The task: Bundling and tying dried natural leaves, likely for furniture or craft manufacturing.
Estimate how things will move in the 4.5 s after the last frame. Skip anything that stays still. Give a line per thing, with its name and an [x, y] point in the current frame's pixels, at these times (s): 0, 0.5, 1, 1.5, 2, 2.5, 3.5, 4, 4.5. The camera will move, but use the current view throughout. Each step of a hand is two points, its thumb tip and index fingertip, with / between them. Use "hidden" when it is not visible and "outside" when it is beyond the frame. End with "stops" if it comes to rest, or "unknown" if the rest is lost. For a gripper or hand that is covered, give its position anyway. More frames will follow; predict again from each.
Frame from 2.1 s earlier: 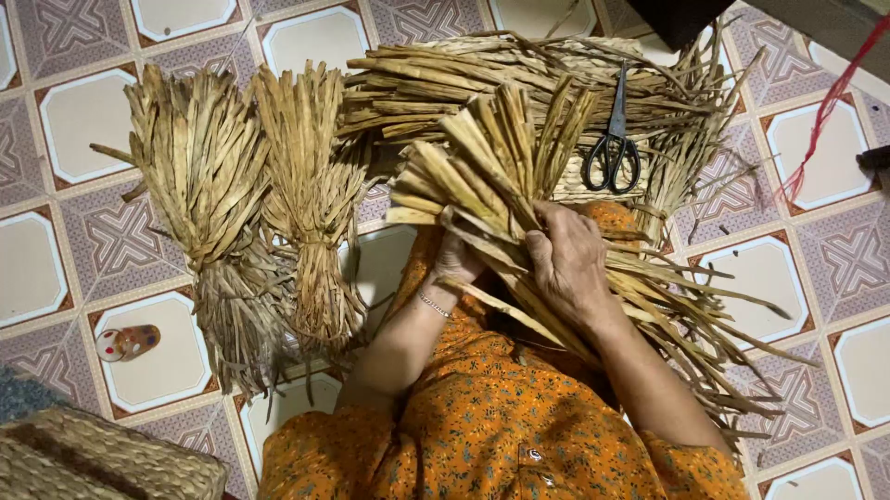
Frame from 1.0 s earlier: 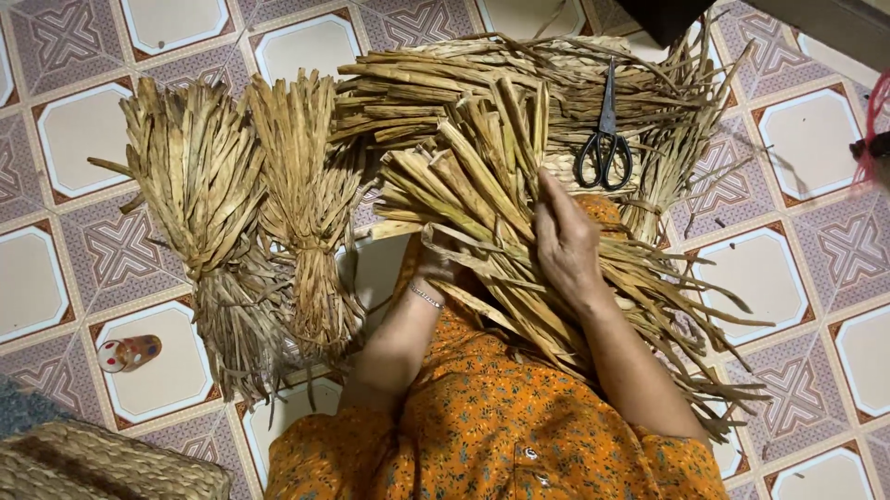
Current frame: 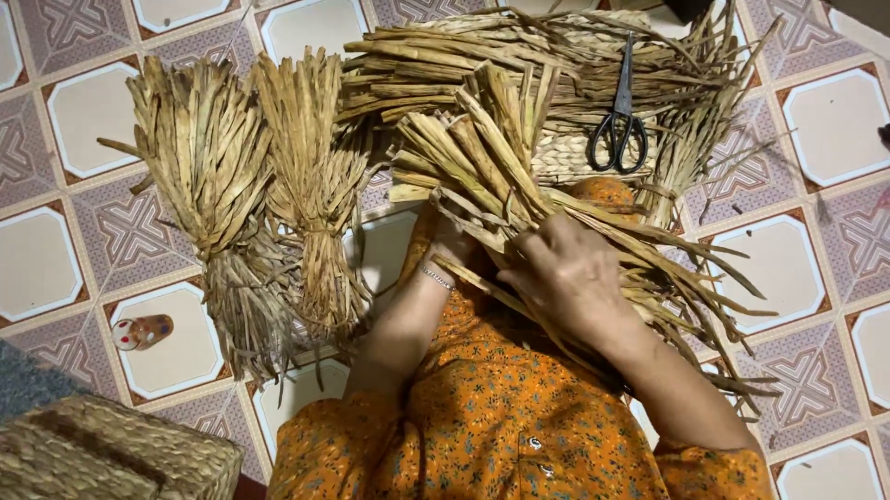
large bundle of dried leaf stalks: [542, 233] [531, 247] [528, 249] [529, 242] [528, 244] [531, 245] [537, 237] [538, 241] [530, 238]
long single dried stalk: hidden [782, 88] [593, 137] [586, 116] [630, 108] [740, 156] hidden hidden hidden
right hand: [504, 271]/[526, 252] [853, 87]/[856, 82] [546, 144]/[546, 141] [583, 136]/[570, 133] [622, 109]/[600, 112] outside [481, 320]/[481, 312] unknown

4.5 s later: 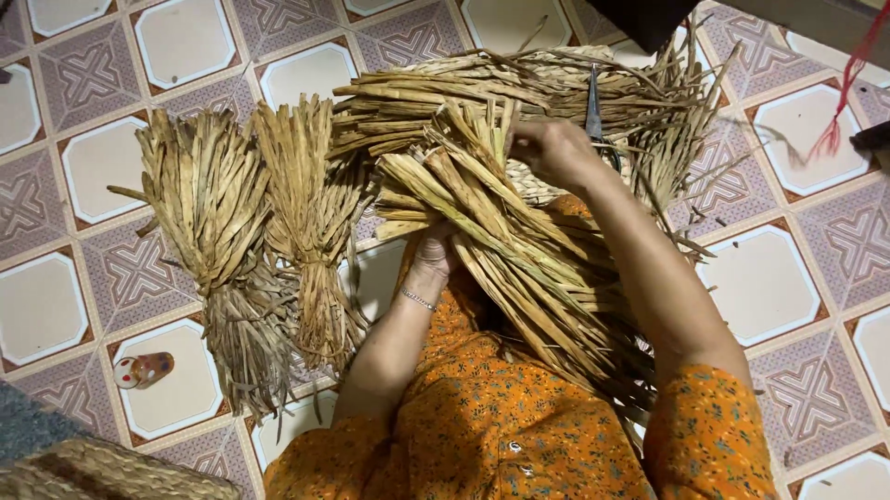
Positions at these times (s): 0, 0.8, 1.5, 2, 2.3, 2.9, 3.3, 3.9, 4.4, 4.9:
large bundle of dried leaf stalks: [521, 253] [527, 256] [531, 250] [534, 246] [557, 199] [322, 56] [395, 164] [427, 227] [437, 225] [455, 227]
dried stalk used as a tie: hidden hidden hidden [460, 310] [406, 254] [491, 255] [556, 256] [516, 299] [539, 214] [508, 230]
left hand: [455, 227]/[458, 207] [463, 225]/[470, 213] [460, 219]/[474, 195] [479, 222]/[486, 205] [507, 209]/[504, 187] [545, 151]/[542, 129] [514, 162]/[515, 141] [519, 228]/[526, 196] [542, 283]/[543, 202] [545, 286]/[537, 193]
right hand: [529, 151]/[512, 147] [544, 163]/[541, 164] [539, 177]/[518, 180] [489, 221]/[471, 222] [483, 160]/[491, 136] [599, 60]/[635, 53] [569, 196]/[579, 199] [532, 257]/[531, 249] [547, 246]/[555, 240] [645, 238]/[627, 172]

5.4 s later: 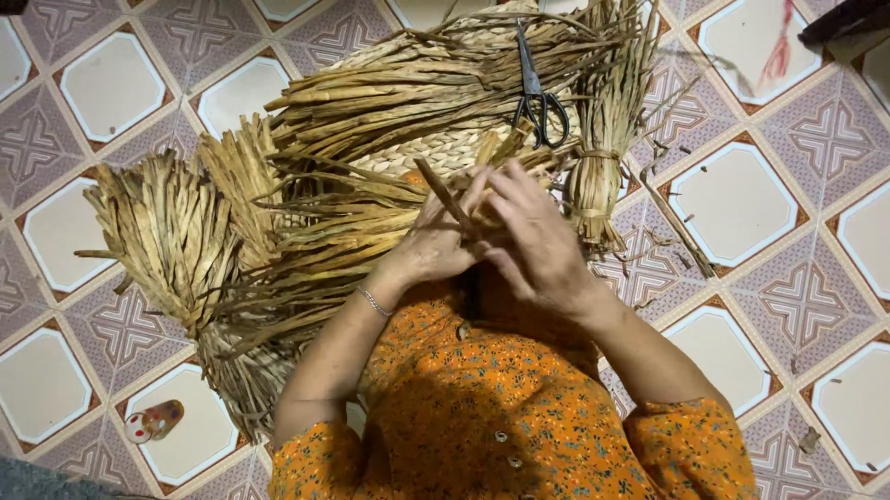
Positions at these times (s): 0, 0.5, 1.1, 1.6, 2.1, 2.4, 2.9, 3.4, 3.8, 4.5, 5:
large bundle of dried leaf stalks: [389, 225] [379, 233] [375, 234] [378, 238] [375, 237] [377, 237] [377, 234] [376, 232] [377, 237] [381, 235] [384, 234]
dried stalk used as a tie: [448, 199] [472, 198] [462, 184] [468, 197] [484, 191] [484, 210] [476, 238] [465, 227] [483, 203] stops
left hand: [498, 250]/[480, 171] [492, 205]/[486, 185] [477, 192]/[477, 185] [475, 208]/[482, 199] [480, 204]/[480, 195] [479, 188]/[482, 186] [486, 190]/[479, 188] [484, 233]/[497, 201] [479, 210]/[493, 195] [478, 219]/[489, 204] [484, 197]/[484, 157]
right hand: [490, 243]/[503, 188] [477, 239]/[482, 194] [472, 222]/[482, 195] [497, 207]/[498, 155] [508, 187]/[503, 186] [512, 215]/[508, 224] [467, 263]/[463, 250] [461, 226]/[456, 214] [515, 187]/[510, 179] [477, 215]/[472, 209] [493, 234]/[517, 217]

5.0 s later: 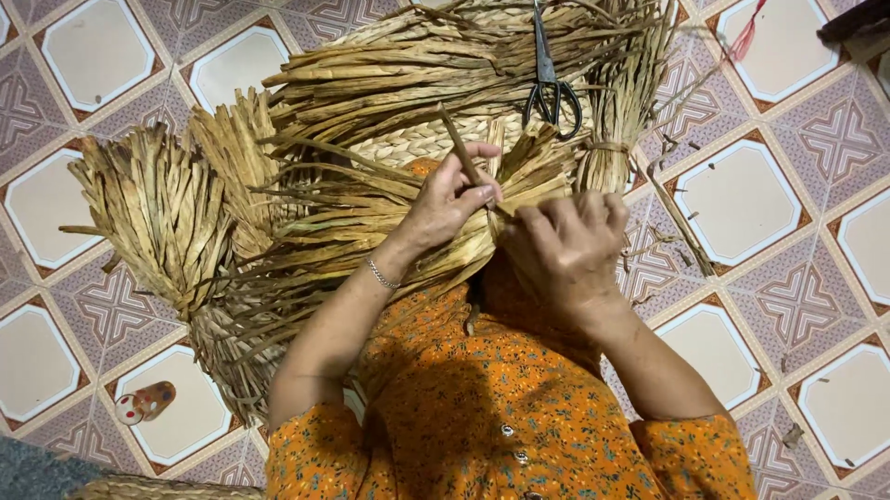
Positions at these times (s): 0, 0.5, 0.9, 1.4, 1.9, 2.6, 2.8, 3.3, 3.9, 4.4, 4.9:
large bundle of dried leaf stalks: [392, 225] [401, 245] [413, 259] [426, 260] [427, 262] [427, 269] [413, 243] [384, 234] [428, 228] [432, 228] [425, 195]
dried stalk used as a tie: [489, 201] [497, 224] [519, 233] [529, 252] [525, 256] [516, 247] [501, 227] hidden hidden hidden hidden
left hand: [493, 192]/[495, 152] [487, 206]/[502, 199] [498, 213]/[524, 214] [524, 245]/[547, 234] [524, 242]/[536, 242] [484, 262]/[512, 197] [430, 324]/[436, 208] [400, 296]/[408, 242] [382, 277]/[427, 228] [397, 261]/[417, 249] [425, 230]/[449, 196]
right hand: [501, 229]/[527, 212] [512, 249]/[515, 244] [527, 255]/[533, 256] [528, 264]/[539, 264] [521, 278]/[537, 270] [526, 272]/[536, 263] [506, 288]/[522, 246] [446, 225]/[423, 189] [562, 241]/[524, 209] [445, 162]/[463, 125] [465, 276]/[467, 173]

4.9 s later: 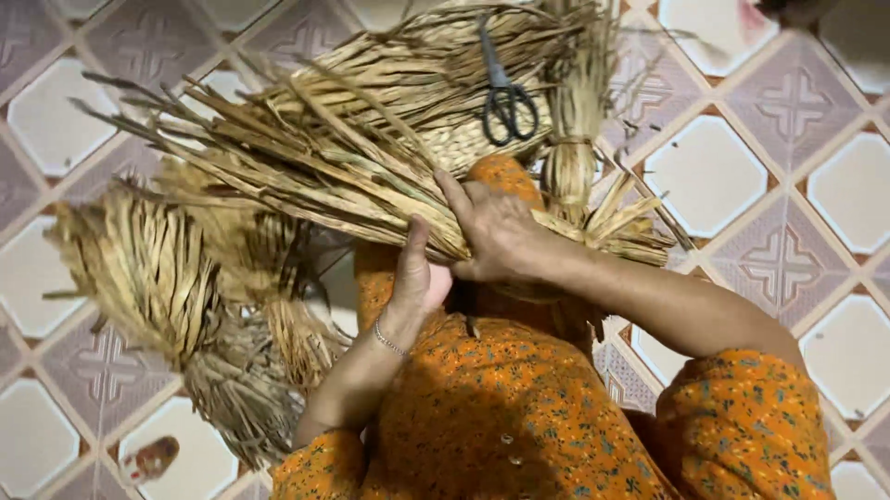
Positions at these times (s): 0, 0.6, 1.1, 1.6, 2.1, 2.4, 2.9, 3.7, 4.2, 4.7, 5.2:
large bundle of dried leaf stalks: [410, 194] [647, 145] [756, 123] [731, 107] [709, 92] [680, 99] stops
black scissors: [502, 92] [502, 92] [502, 92] [502, 92] [502, 92] [502, 92] [502, 92] [521, 89] [634, 177] [634, 197] [641, 132]
left hand: [414, 228]/[435, 192] [483, 162]/[481, 139] [470, 170]/[471, 158] [481, 176]/[481, 158] [485, 176]/[486, 156] [481, 171]/[482, 149] [471, 170]/[472, 149] [449, 172]/[448, 160] [452, 175]/[451, 162] [408, 157]/[405, 142] [425, 150]/[393, 43]

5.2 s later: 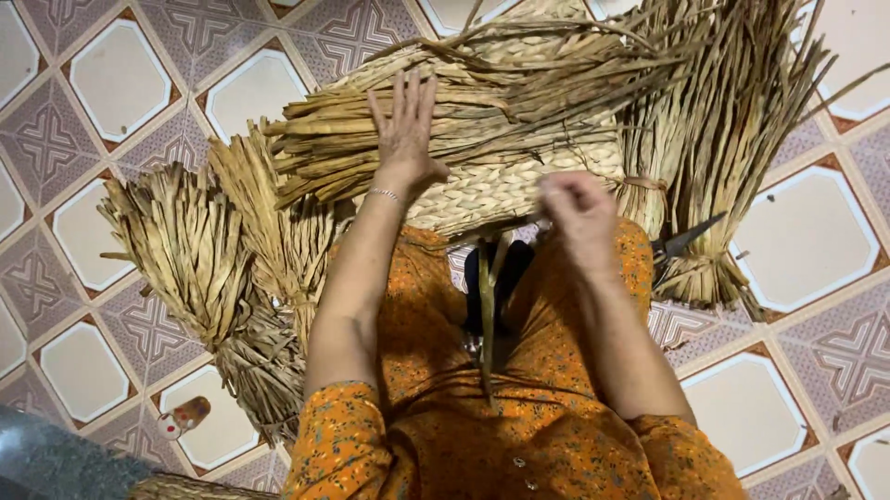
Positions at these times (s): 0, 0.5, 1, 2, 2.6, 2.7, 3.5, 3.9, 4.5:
handful of loose dried leaf stalks: [445, 136] [427, 150] [458, 194] [480, 196] [477, 197] [478, 198] [595, 116] [441, 35] [400, 63]
left hand: [451, 178]/[431, 73] [417, 150]/[428, 150] [466, 215]/[474, 179] [467, 185]/[477, 178] [501, 164]/[479, 160] [503, 176]/[486, 172] [524, 176]/[555, 119] [474, 84]/[455, 22] [421, 32]/outside
right hand: [552, 186]/[550, 186] [474, 201]/[470, 203] [487, 174]/[485, 173] [504, 177]/[494, 171] [502, 181]/[497, 176] [500, 180]/[494, 175] [553, 143]/[565, 98] [381, 48]/outside [404, 11]/outside

